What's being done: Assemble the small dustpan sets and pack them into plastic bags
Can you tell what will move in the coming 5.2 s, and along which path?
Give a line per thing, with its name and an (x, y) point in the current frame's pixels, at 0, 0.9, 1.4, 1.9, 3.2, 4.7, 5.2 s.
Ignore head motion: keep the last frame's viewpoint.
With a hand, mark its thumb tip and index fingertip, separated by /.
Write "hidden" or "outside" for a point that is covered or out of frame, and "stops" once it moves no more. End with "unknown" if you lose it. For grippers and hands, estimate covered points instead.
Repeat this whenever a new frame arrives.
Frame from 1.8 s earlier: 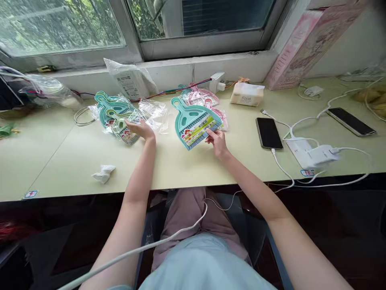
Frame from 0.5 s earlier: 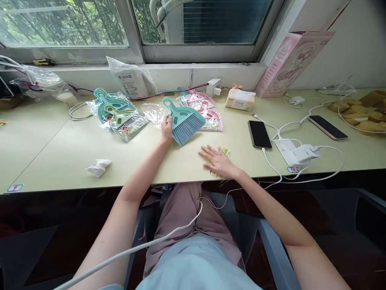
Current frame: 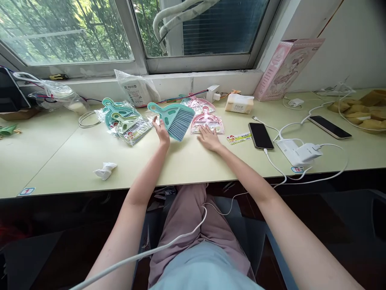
teal dustpan: (175, 118) (197, 131) (194, 133) (195, 132) (195, 127) (175, 135) (178, 137)
teal hand brush: (173, 117) (196, 128) (193, 129) (193, 129) (194, 124) (206, 130) (210, 128)
crumpled white tissue: (106, 171) (110, 165) (105, 151) (100, 139) (104, 150) stops
left hand: (160, 117)/(160, 114) (119, 159)/(92, 157) (123, 161)/(125, 163) (107, 142)/(102, 143) (185, 119)/(185, 123) (164, 126)/(164, 127) (148, 116)/(153, 118)
right hand: (200, 134)/(200, 125) (205, 124)/(205, 123) (205, 125)/(203, 124) (205, 125)/(204, 124) (205, 121)/(205, 113) (213, 117)/(209, 124) (238, 116)/(233, 110)

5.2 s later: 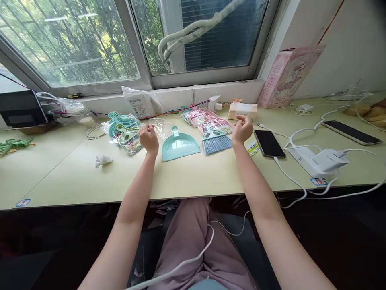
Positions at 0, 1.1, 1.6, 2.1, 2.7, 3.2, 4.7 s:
teal dustpan: (180, 146) (179, 143) (188, 144) (197, 144) (195, 145) (195, 140) (183, 123)
teal hand brush: (213, 136) (211, 141) (195, 135) (195, 139) (193, 140) (191, 136) (180, 121)
colorful paper label: (252, 149) (252, 149) (252, 149) (252, 149) (252, 149) (252, 149) (189, 129)
left hand: (149, 126)/(155, 127) (168, 133)/(167, 136) (183, 130)/(185, 132) (190, 134)/(189, 133) (190, 134)/(188, 139) (186, 131)/(185, 132) (178, 125)/(182, 123)
right hand: (242, 122)/(237, 117) (217, 136)/(218, 137) (206, 126)/(204, 125) (199, 131)/(200, 132) (198, 132)/(199, 133) (212, 131)/(210, 128) (186, 144)/(181, 138)

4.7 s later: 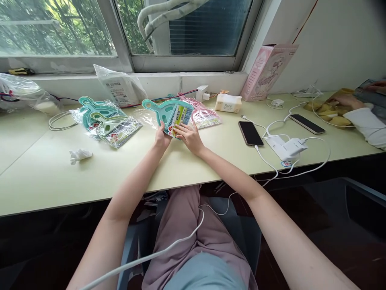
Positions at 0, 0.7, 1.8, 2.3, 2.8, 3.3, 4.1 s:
teal dustpan: (174, 114) (173, 116) (187, 118) (187, 119) (183, 129) (182, 132) (182, 119)
teal hand brush: (171, 111) (170, 114) (185, 115) (183, 117) (180, 127) (179, 130) (178, 116)
colorful paper label: (180, 120) (181, 123) (193, 125) (194, 125) (190, 131) (189, 134) (190, 125)
clear plastic bag: (148, 120) (148, 120) (148, 120) (157, 127) (153, 123) (147, 118) hidden
left hand: (168, 116)/(172, 114) (173, 130)/(168, 118) (164, 127)/(162, 122) (167, 135)/(164, 130) (160, 130)/(161, 131) (154, 120)/(153, 121) unknown
right hand: (177, 136)/(172, 129) (187, 123)/(191, 118) (193, 124)/(195, 123) (193, 124)/(195, 123) (189, 130)/(191, 127) (188, 131)/(190, 128) (189, 125)/(191, 124)

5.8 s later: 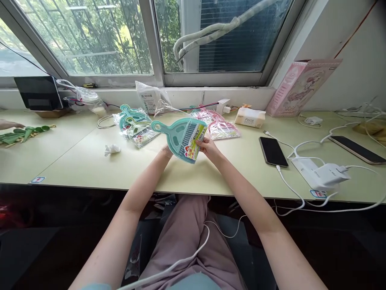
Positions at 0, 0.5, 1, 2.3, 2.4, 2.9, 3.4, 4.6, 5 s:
teal dustpan: (183, 138) (180, 142) (198, 127) (203, 126) (203, 128) (203, 127) (189, 126) (200, 133) (202, 132)
teal hand brush: (180, 135) (176, 141) (195, 123) (200, 122) (200, 124) (201, 124) (187, 124) (198, 129) (201, 129)
colorful paper label: (194, 142) (190, 146) (204, 134) (207, 134) (207, 135) (207, 136) (192, 132) (200, 142) (203, 140)
clear plastic bag: hidden hidden (190, 123) (202, 129) (202, 130) (202, 131) (188, 130) (199, 135) (201, 134)
right hand: (195, 141)/(194, 139) (191, 144)/(191, 142) (203, 134)/(205, 133) (208, 133)/(211, 131) (207, 134)/(210, 132) (214, 133)/(212, 134) (212, 134)/(212, 123) (212, 131)/(214, 125) unknown

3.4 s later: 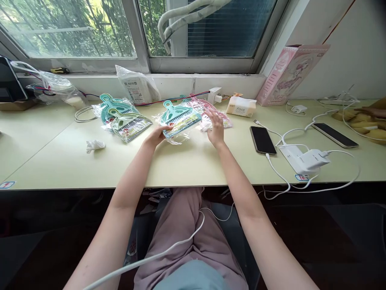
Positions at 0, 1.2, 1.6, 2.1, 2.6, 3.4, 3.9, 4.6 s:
teal dustpan: (179, 118) (192, 125) (194, 123) (199, 114) (194, 117) (190, 118) (187, 117) (124, 128)
teal hand brush: (177, 115) (190, 120) (193, 119) (199, 110) (194, 112) (190, 114) (186, 112) (121, 125)
colorful paper label: (183, 124) (193, 134) (195, 132) (197, 124) (193, 127) (191, 129) (187, 128) (158, 132)
clear plastic bag: (179, 122) (192, 127) (193, 125) (198, 117) (194, 119) (190, 121) (187, 119) (124, 130)
left hand: (172, 128)/(174, 125) (183, 135)/(185, 131) (186, 129)/(188, 126) (188, 126)/(191, 126) (183, 125)/(180, 121) (184, 123)/(180, 123) (178, 122)/(174, 122) (142, 130)/(130, 114)

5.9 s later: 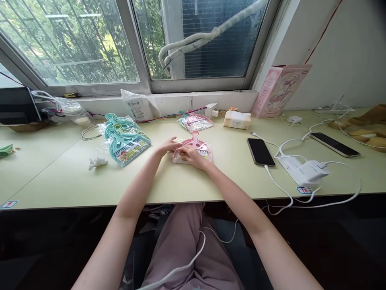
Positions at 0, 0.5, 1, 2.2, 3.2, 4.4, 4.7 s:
pink dustpan: (195, 151) (193, 150) (177, 134) (187, 140) hidden (191, 147) (194, 144)
pink hand brush: (195, 147) (192, 147) (175, 131) (184, 138) hidden (194, 144) (193, 142)
small colorful paper label: (193, 157) (192, 156) (182, 141) (195, 145) (210, 146) stops
small clear plastic bag: (194, 152) (192, 151) (178, 137) (163, 122) (143, 130) stops
right hand: (182, 157)/(175, 154) (184, 154)/(180, 158) (184, 152)/(181, 151) (198, 139)/(201, 138) (224, 134)/(229, 127) (205, 134)/(202, 142) (202, 136)/(200, 144)

